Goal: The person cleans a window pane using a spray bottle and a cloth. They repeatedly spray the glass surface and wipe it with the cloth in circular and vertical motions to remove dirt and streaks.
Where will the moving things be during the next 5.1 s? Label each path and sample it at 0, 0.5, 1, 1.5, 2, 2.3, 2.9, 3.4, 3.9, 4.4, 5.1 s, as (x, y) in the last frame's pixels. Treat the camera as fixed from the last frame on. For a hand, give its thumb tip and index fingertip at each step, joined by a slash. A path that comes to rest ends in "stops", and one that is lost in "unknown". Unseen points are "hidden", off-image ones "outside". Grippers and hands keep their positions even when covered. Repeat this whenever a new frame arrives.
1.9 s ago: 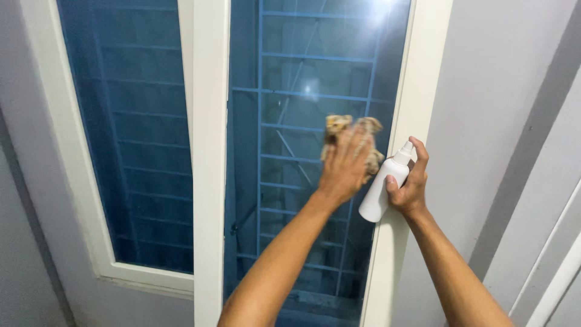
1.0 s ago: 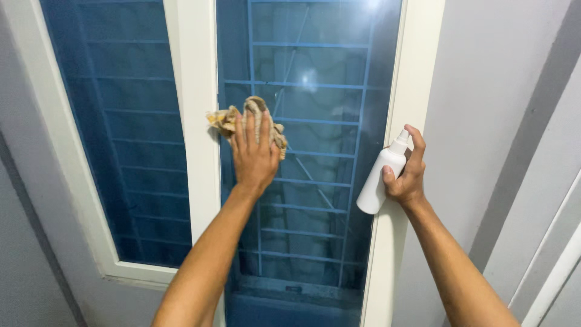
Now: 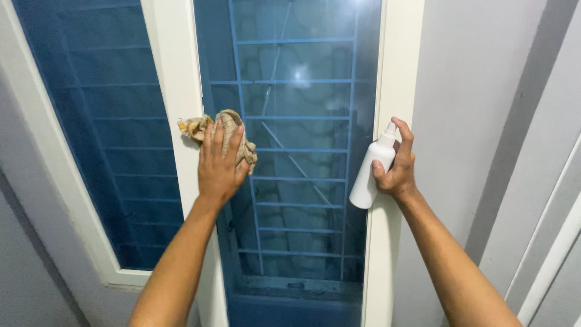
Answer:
beige and yellow cloth: (221, 138) (326, 156) (241, 116) (320, 155) (272, 87) (338, 134) (264, 94) (272, 171) (316, 125) (254, 127) (329, 133)
left hand: (245, 159)/(239, 125) (337, 190)/(348, 157) (273, 122)/(249, 94) (325, 189)/(340, 158) (307, 102)/(288, 67) (344, 164)/(363, 137) (296, 112)/(284, 77) (283, 199)/(293, 169) (337, 152)/(337, 117) (277, 153)/(275, 118) (337, 165)/(349, 131)

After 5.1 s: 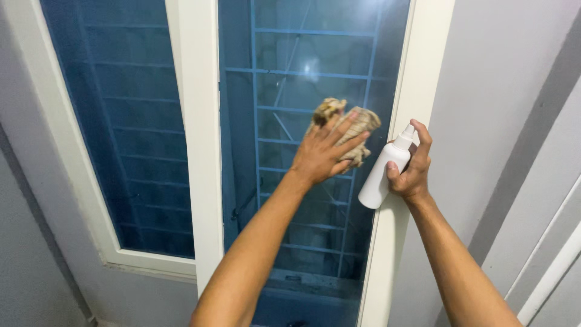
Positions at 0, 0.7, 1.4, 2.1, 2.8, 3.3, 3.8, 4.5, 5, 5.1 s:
beige and yellow cloth: (345, 130) (347, 134) (246, 118) (234, 124) (341, 133) (240, 129) (332, 131) (325, 128) (231, 124) (232, 128)
left hand: (350, 162)/(366, 129) (362, 167)/(376, 132) (272, 140)/(265, 103) (258, 153)/(260, 115) (344, 168)/(361, 134) (271, 140)/(259, 106) (339, 160)/(355, 126) (342, 157)/(347, 122) (255, 151)/(256, 115) (252, 154)/(253, 118)

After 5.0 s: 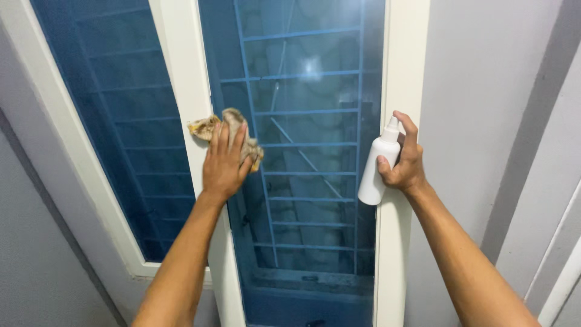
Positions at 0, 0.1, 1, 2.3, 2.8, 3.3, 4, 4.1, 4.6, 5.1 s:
beige and yellow cloth: (228, 137) (229, 141) (234, 139) (256, 140) (308, 136) (298, 134) (228, 148) (232, 143) (348, 130) (231, 145)
left hand: (255, 160)/(250, 126) (252, 163)/(248, 130) (256, 161)/(250, 126) (282, 160)/(276, 127) (321, 166)/(328, 133) (320, 158)/(317, 125) (249, 171)/(248, 138) (256, 162)/(249, 130) (359, 160)/(368, 126) (253, 162)/(245, 130)

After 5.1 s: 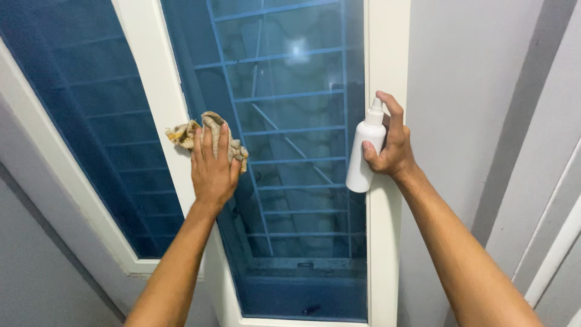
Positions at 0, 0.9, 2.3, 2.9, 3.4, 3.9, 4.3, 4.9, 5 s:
beige and yellow cloth: (210, 140) (200, 131) (315, 121) (201, 136) (317, 117) (240, 119) (209, 139) (288, 133) (256, 139)
left hand: (236, 157)/(223, 124) (227, 154)/(216, 119) (335, 151)/(332, 115) (231, 152)/(218, 119) (334, 147)/(336, 109) (264, 145)/(258, 108) (239, 150)/(216, 121) (303, 163)/(310, 129) (274, 167)/(276, 132)

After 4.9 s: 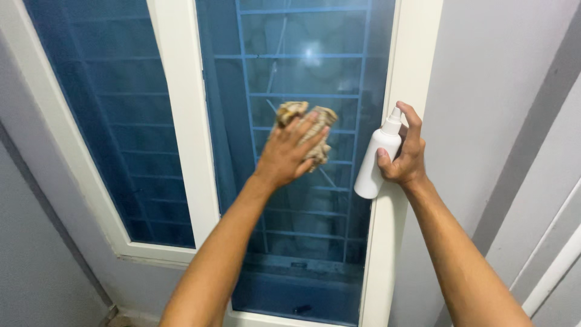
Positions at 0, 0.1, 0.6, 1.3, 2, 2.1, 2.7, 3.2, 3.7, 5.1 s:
beige and yellow cloth: (304, 131) (271, 133) (249, 143) (297, 134) (252, 112) (253, 111) (267, 103) (354, 102) (245, 102) (258, 116)
left hand: (314, 163)/(326, 129) (285, 163)/(292, 128) (272, 165)/(267, 130) (317, 161)/(319, 124) (280, 135)/(273, 97) (281, 133)/(271, 96) (295, 122)/(280, 87) (374, 134)/(374, 95) (277, 124)/(265, 93) (288, 140)/(273, 108)

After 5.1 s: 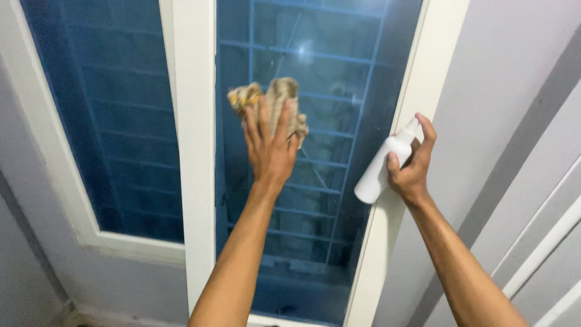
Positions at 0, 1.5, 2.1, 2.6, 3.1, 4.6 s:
beige and yellow cloth: (270, 109) (235, 104) (331, 128) (252, 116) (270, 109) (299, 109)
white spray bottle: (384, 164) (399, 174) (398, 177) (397, 176) (397, 175) (382, 167)
left hand: (296, 137)/(288, 103) (267, 121)/(250, 90) (338, 161)/(349, 130) (284, 134)/(269, 102) (298, 133)/(286, 99) (319, 135)/(315, 101)
right hand: (391, 150)/(421, 115) (417, 150)/(439, 126) (414, 156)/(440, 131) (413, 155)/(440, 132) (412, 157)/(439, 132) (384, 149)/(402, 117)

